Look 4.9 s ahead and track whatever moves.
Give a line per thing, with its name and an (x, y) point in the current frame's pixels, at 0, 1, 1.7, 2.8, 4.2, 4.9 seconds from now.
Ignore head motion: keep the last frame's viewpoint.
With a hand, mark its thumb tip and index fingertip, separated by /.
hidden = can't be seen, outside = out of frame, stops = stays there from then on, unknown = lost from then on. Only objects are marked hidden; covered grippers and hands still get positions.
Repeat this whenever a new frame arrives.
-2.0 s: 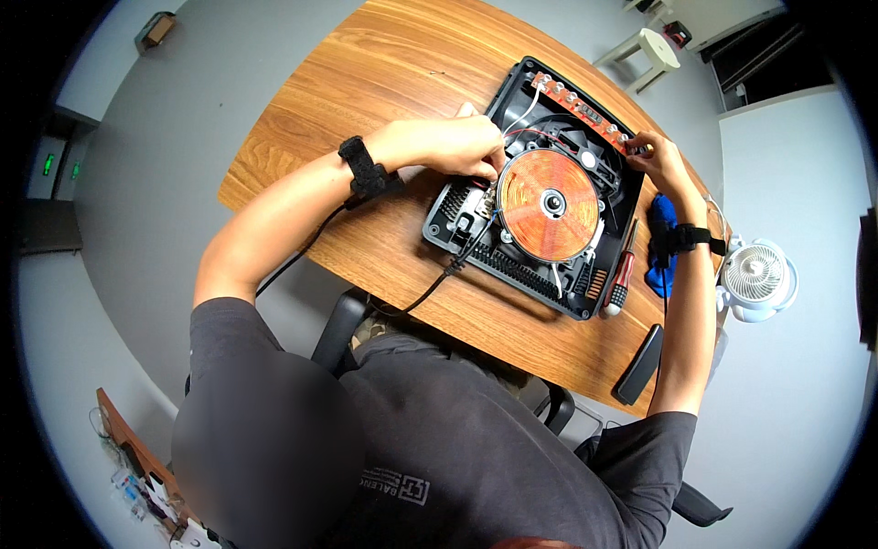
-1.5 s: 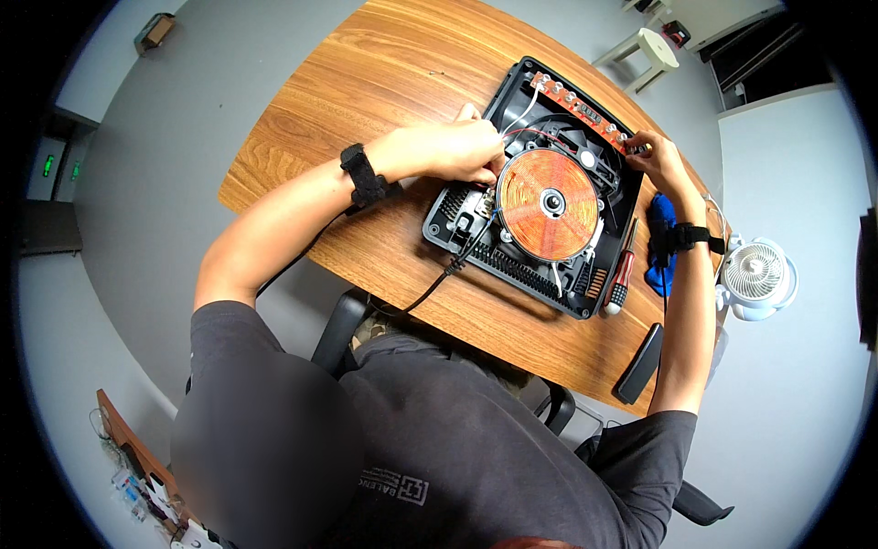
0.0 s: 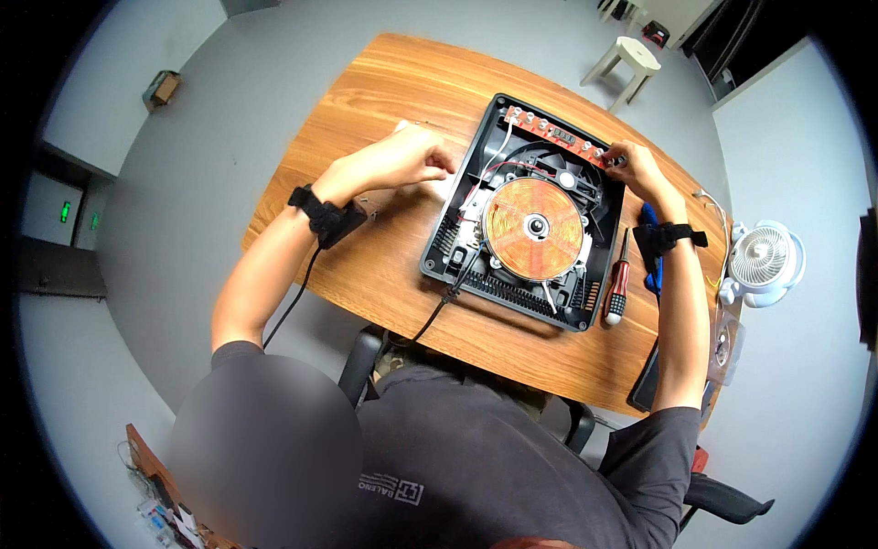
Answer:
red-handled screwdriver: (620, 281) (620, 281) (619, 289) (631, 257) (598, 217) (613, 216)
left hand: (444, 175)/(446, 166) (390, 149)/(390, 142) (416, 120)/(417, 115) (407, 114)/(409, 106) (533, 141)/(533, 145) (543, 137)/(537, 145)
right hand: (608, 170)/(606, 156) (602, 170)/(600, 155) (609, 257)/(627, 254) (615, 263)/(631, 257) (583, 230)/(590, 206) (595, 230)/(604, 209)

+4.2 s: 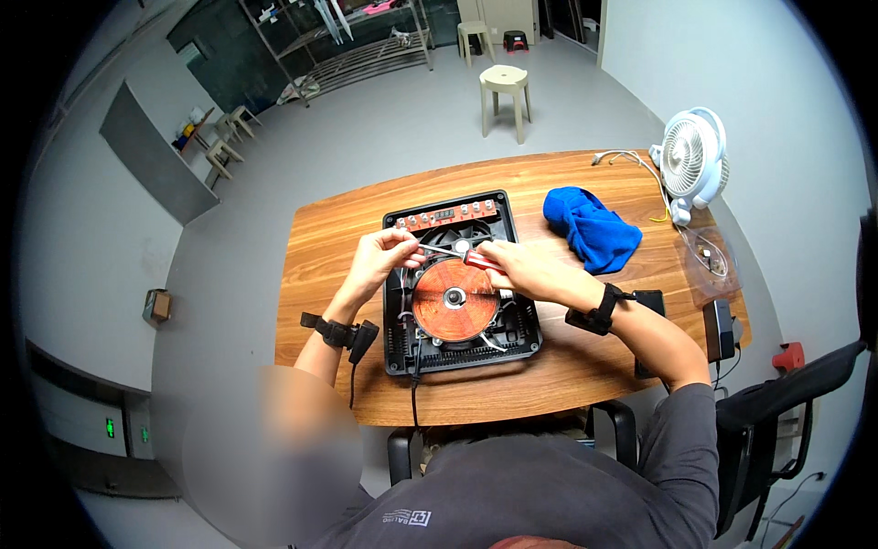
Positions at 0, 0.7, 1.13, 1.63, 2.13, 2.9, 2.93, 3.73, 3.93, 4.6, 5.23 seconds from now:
red-handled screwdriver: (481, 262) (484, 255) (492, 242) (533, 180) (511, 177) (500, 177) stops
left hand: (413, 240)/(417, 242) (418, 232)/(421, 240) (428, 233)/(431, 241) (449, 222)/(450, 204) (458, 218)/(455, 206) stops
right hand: (489, 276)/(485, 254) (492, 271)/(493, 250) (510, 256)/(514, 231) (534, 177)/(545, 151) (503, 173)/(512, 154) (494, 171)/(503, 151) (494, 171)/(502, 151) (481, 152)/(504, 142) (487, 151)/(495, 141) (498, 164)/(504, 148) (488, 163)/(492, 145)

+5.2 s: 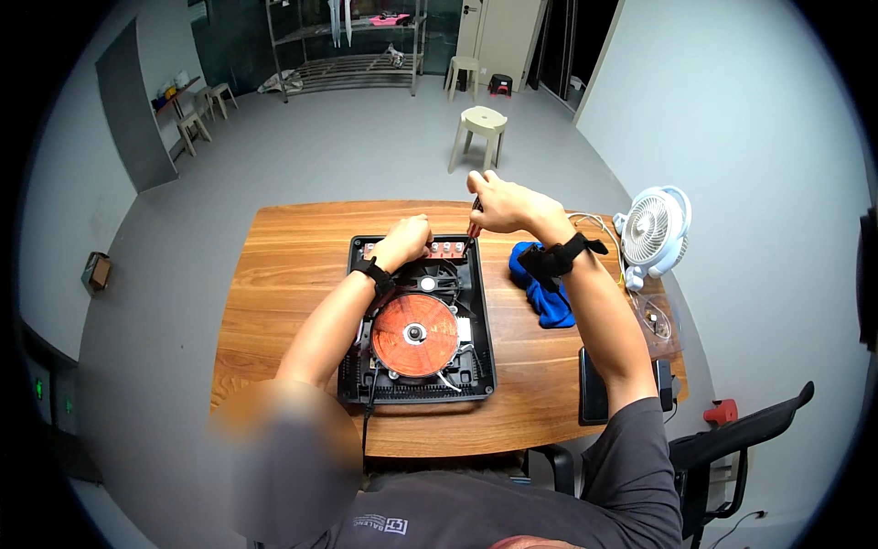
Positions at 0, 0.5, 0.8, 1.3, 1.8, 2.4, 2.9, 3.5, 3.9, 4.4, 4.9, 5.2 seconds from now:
left hand: (423, 255)/(424, 241) (423, 253)/(425, 241) (423, 252)/(425, 241) (423, 253)/(424, 242) (422, 253)/(424, 242) (422, 254)/(424, 243) (423, 254)/(424, 242) (412, 242)/(417, 231) (305, 266)/(309, 258) (306, 281)/(312, 275) (309, 277)/(309, 275) (332, 250)/(329, 245)
right hand: (471, 207)/(478, 191) (472, 202)/(488, 193) (468, 208)/(478, 197) (467, 210)/(480, 201) (476, 217)/(483, 198) (474, 208)/(485, 198) (469, 214)/(481, 203) (467, 214)/(490, 208) (472, 210)/(485, 205) (471, 209)/(484, 204) (482, 196)/(496, 195) (474, 197)/(487, 191)

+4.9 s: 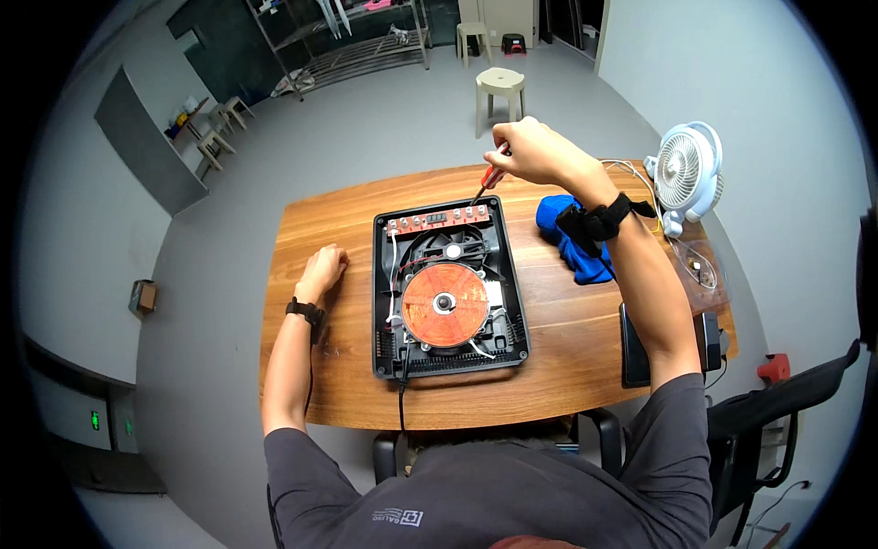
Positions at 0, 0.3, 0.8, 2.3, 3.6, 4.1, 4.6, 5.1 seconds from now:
red-handled screwdriver: (494, 173) (480, 171) (473, 174) (492, 172) (501, 170) (498, 171) (489, 174) (488, 174)
left hand: (342, 262)/(342, 260) (357, 233)/(354, 228) (413, 210)/(417, 211) (433, 209)/(436, 196) (459, 230)/(459, 212) stops
right hand: (489, 155)/(506, 152) (480, 157)/(494, 150) (481, 162)/(489, 156) (502, 157)/(511, 158) (496, 167)/(510, 158) (492, 168)/(506, 160) (488, 162)/(488, 149) (477, 149)/(481, 161)

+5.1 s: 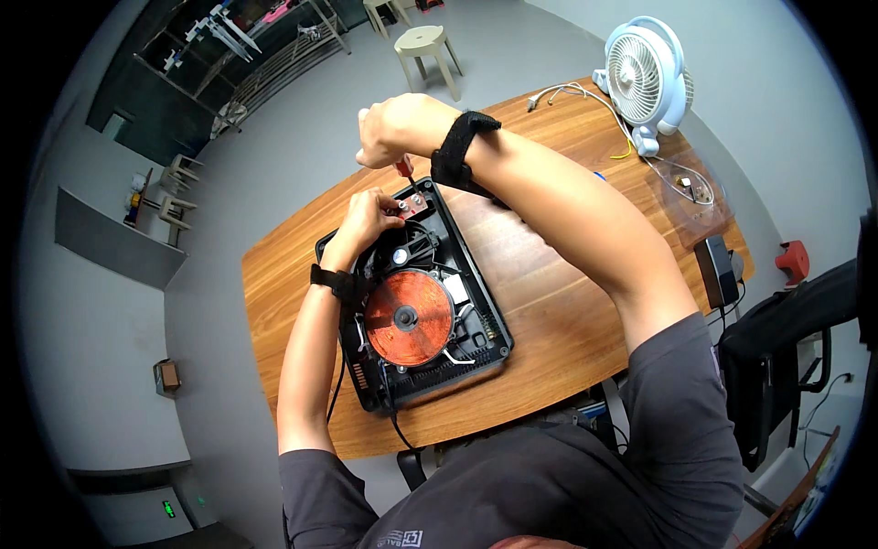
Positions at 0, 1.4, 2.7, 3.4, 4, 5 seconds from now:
right hand: (379, 140)/(392, 150) (388, 143)/(396, 144) (387, 151)/(393, 152) (393, 146)/(398, 134) (388, 151)/(408, 154) (401, 159)/(417, 158)

